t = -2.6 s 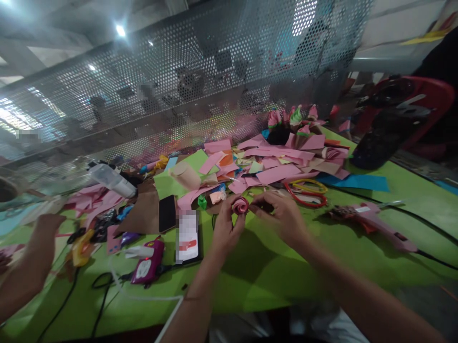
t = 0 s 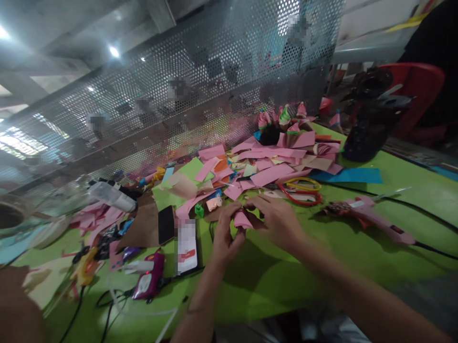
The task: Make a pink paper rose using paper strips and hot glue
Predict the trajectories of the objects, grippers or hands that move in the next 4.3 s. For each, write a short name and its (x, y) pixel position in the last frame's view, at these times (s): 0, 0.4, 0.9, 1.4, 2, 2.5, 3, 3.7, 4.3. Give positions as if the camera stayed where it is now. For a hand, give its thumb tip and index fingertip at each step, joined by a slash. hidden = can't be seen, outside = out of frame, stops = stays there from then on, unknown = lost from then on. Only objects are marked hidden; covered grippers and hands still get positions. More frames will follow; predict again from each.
rolled pink paper rose: (243, 220) (244, 222) (236, 217) (225, 210) (221, 207) (223, 206) (229, 207) stops
left hand: (240, 228)/(242, 207) (243, 230)/(243, 208) (239, 222)/(237, 206) (228, 215)/(226, 203) (225, 211)/(222, 203) (227, 210)/(223, 200) (234, 210)/(233, 201) (234, 211)/(229, 198) (236, 211)/(233, 202)
right hand: (249, 214)/(244, 209) (248, 213)/(246, 213) (246, 212)/(237, 207) (247, 212)/(229, 201) (246, 212)/(235, 211) (244, 208)/(244, 212) (246, 212)/(237, 210) (246, 223)/(234, 216) (248, 219)/(238, 215)

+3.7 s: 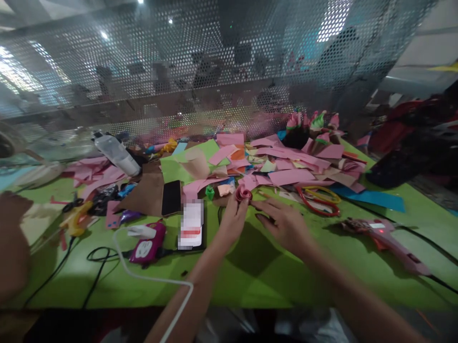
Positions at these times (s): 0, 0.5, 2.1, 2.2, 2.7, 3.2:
pink hot glue gun: (384, 233) (384, 233) (384, 233) (384, 233) (384, 233) (419, 233)
right hand: (260, 214)/(248, 204) (262, 211)/(251, 205) (237, 221)/(233, 216) (286, 214)/(281, 206) (396, 256)/(398, 241) (410, 253)/(404, 235)

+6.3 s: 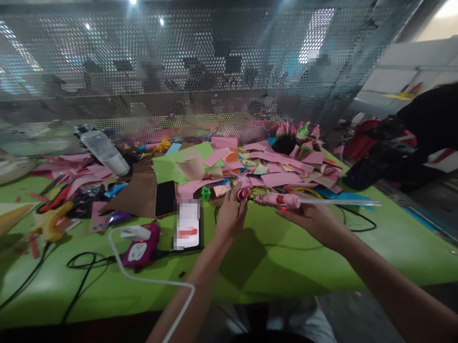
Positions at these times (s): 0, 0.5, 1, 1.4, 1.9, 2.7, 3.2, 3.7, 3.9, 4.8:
pink hot glue gun: (283, 201) (302, 211) (320, 221) (334, 228) stops

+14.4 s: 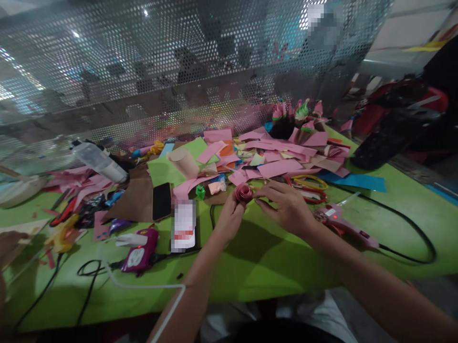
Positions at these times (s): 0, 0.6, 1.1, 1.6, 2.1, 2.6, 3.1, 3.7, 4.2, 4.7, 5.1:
pink hot glue gun: (336, 219) (335, 218) (334, 218) (319, 196) (296, 193) (290, 194) (289, 194) (288, 195) (293, 195) (312, 216) hidden
right hand: (258, 199)/(252, 199) (285, 200)/(279, 192) (339, 232)/(340, 221) (320, 214)/(320, 208) (284, 208)/(284, 203) (282, 205)/(294, 213) (281, 206)/(301, 215) (281, 208)/(290, 213) (284, 207)/(289, 211) (314, 219)/(329, 224) (261, 203)/(256, 206)

